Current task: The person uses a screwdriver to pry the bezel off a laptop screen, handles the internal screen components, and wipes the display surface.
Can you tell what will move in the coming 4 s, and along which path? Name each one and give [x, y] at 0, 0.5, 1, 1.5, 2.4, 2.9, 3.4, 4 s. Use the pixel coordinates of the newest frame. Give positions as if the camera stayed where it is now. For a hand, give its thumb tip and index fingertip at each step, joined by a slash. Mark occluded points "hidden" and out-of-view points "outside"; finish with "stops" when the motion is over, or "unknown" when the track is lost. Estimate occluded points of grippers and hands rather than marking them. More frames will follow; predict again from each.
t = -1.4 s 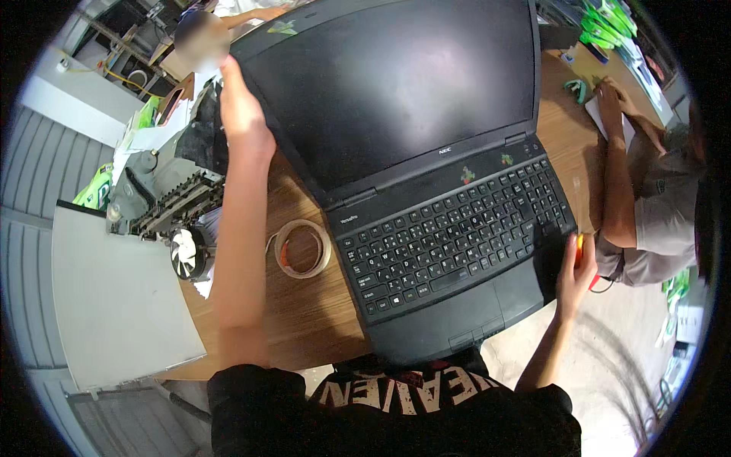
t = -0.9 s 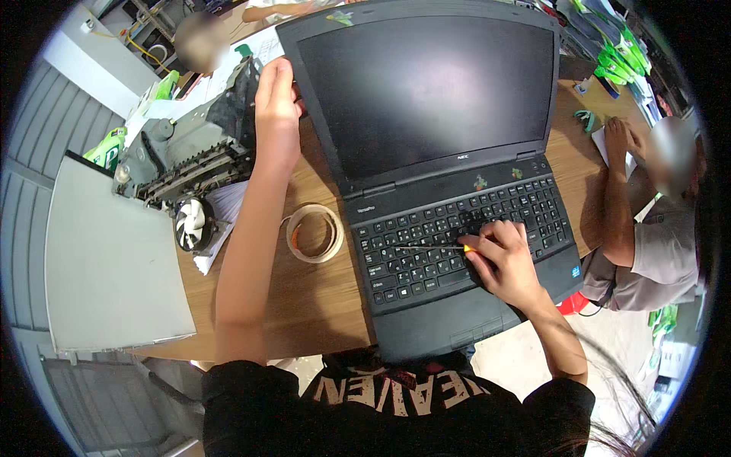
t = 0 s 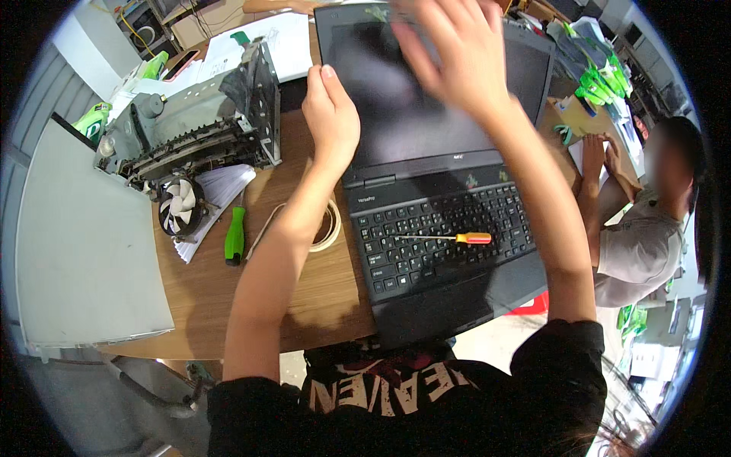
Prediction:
black NEC laptop: [436, 177] [436, 174] [438, 170] [420, 169] [429, 182] [441, 190] [452, 182] [444, 177]
yellow and red screwdriver: [455, 238] [455, 238] [455, 238] [455, 238] [455, 238] [568, 214] [577, 225] [570, 310]
left hand: [328, 66]/[332, 75] [332, 73]/[333, 76] [326, 78]/[320, 70] [300, 73]/[290, 71] [329, 59]/[328, 74] [464, 287]/[483, 235] [501, 273]/[529, 221] [436, 20]/[392, 13]
right hand: [406, 30]/[401, 11] outside [504, 19]/[505, 13] [529, 90]/[502, 91] [487, 217]/[493, 190] [568, 220]/[550, 218] [577, 234]/[562, 228] [562, 307]/[553, 312]

